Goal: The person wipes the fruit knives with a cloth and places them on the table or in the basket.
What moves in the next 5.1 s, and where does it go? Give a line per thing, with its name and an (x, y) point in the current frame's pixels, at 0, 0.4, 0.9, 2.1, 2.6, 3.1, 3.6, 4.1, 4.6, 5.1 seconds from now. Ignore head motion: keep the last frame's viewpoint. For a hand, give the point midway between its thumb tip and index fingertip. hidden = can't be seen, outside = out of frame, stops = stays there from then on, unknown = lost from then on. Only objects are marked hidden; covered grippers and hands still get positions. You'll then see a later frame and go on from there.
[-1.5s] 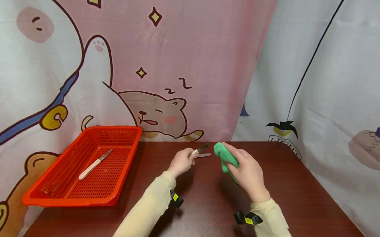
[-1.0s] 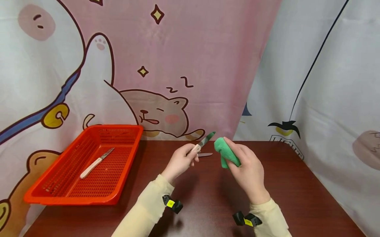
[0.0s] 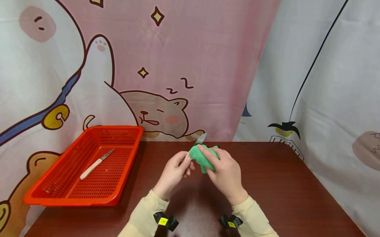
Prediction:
green cloth: (202, 158) (200, 158) (200, 159) (215, 151) (223, 147) (212, 152) (200, 159) (200, 160) (208, 155) (216, 151)
white-handled fruit knife: (195, 147) (196, 146) (198, 146) (195, 160) (194, 158) (190, 156) (188, 159) (189, 162) (195, 160) (196, 161)
left hand: (197, 160) (197, 162) (198, 164) (201, 167) (200, 166) (197, 162) (196, 163) (198, 165) (201, 167) (202, 169)
right hand: (207, 155) (206, 156) (204, 157) (220, 149) (228, 145) (218, 150) (204, 158) (204, 159) (212, 153) (221, 149)

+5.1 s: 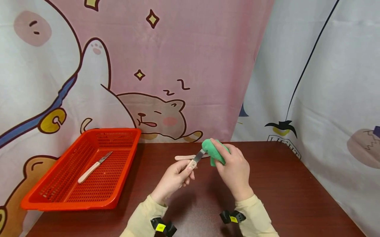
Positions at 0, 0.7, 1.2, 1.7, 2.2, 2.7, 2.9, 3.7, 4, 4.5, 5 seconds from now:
green cloth: (213, 151) (223, 147) (211, 153) (199, 160) (197, 160) (202, 158) (206, 155) (223, 148) (224, 147) (217, 150) (199, 159)
white-handled fruit knife: (194, 162) (191, 160) (188, 158) (187, 160) (188, 163) (191, 162) (193, 161) (194, 163) (191, 160) (184, 152) (187, 157)
left hand: (200, 170) (198, 166) (195, 164) (195, 164) (197, 166) (198, 166) (199, 168) (200, 170) (197, 165) (184, 155) (189, 156)
right hand: (218, 149) (229, 145) (218, 151) (204, 158) (202, 159) (206, 157) (210, 154) (229, 146) (229, 145) (222, 148) (205, 158)

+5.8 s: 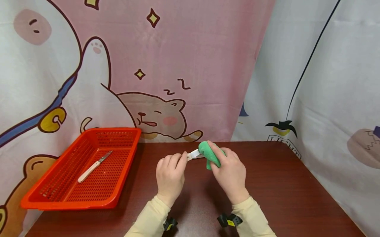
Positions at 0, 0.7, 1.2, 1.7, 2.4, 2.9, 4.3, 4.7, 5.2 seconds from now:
green cloth: (210, 153) (220, 149) (216, 151) (204, 157) (197, 162) (202, 159) (220, 149) (220, 149) (205, 157)
right hand: (215, 152) (225, 147) (223, 148) (209, 155) (202, 159) (206, 157) (226, 147) (226, 147) (211, 154)

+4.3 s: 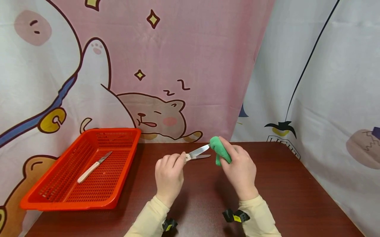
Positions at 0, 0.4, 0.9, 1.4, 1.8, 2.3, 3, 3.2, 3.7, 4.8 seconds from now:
green cloth: (220, 149) (219, 149) (205, 157) (198, 161) (198, 161) (207, 156) (220, 150) stops
white-handled fruit knife: (189, 156) (188, 156) (188, 156) (186, 157) (187, 157) (190, 157) (187, 156) (185, 153) (175, 138) (115, 134)
left hand: (189, 156) (188, 156) (188, 156) (189, 156) (190, 157) (189, 157) (187, 156) (185, 154) (174, 141) (115, 139)
right hand: (225, 148) (225, 147) (210, 154) (203, 159) (203, 159) (212, 153) (226, 148) stops

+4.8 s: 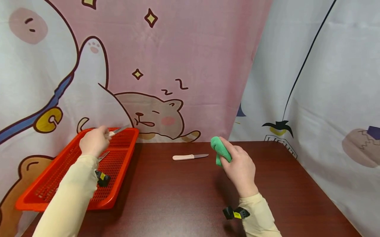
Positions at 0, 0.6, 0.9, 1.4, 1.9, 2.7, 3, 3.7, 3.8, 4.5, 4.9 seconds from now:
white-handled fruit knife: (112, 134) (110, 149) (111, 152) (112, 157) (112, 159) (108, 162) stops
left hand: (112, 139) (112, 152) (113, 156) (114, 161) (113, 159) (114, 142) (120, 133) (164, 131) (173, 136) (192, 149) (195, 153)

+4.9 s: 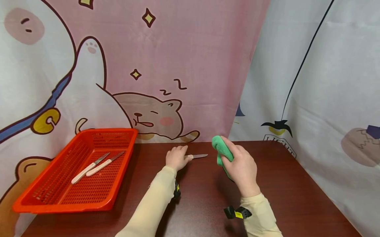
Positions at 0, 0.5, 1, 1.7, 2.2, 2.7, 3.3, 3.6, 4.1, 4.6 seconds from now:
green cloth: (222, 149) (222, 149) (222, 149) (222, 149) (223, 149) (221, 148) (209, 153) (202, 157) (199, 159) (203, 158)
white-handled fruit knife: (191, 157) (191, 157) (191, 159) (191, 161) (193, 154) (191, 150) (190, 155) (190, 159) (189, 164) (191, 165)
left hand: (194, 153) (194, 161) (193, 161) (193, 164) (196, 156) (196, 153) (196, 157) (196, 160) (196, 163) (197, 167)
right hand: (227, 147) (227, 147) (227, 147) (227, 147) (227, 146) (225, 146) (214, 150) (207, 155) (204, 158) (207, 156)

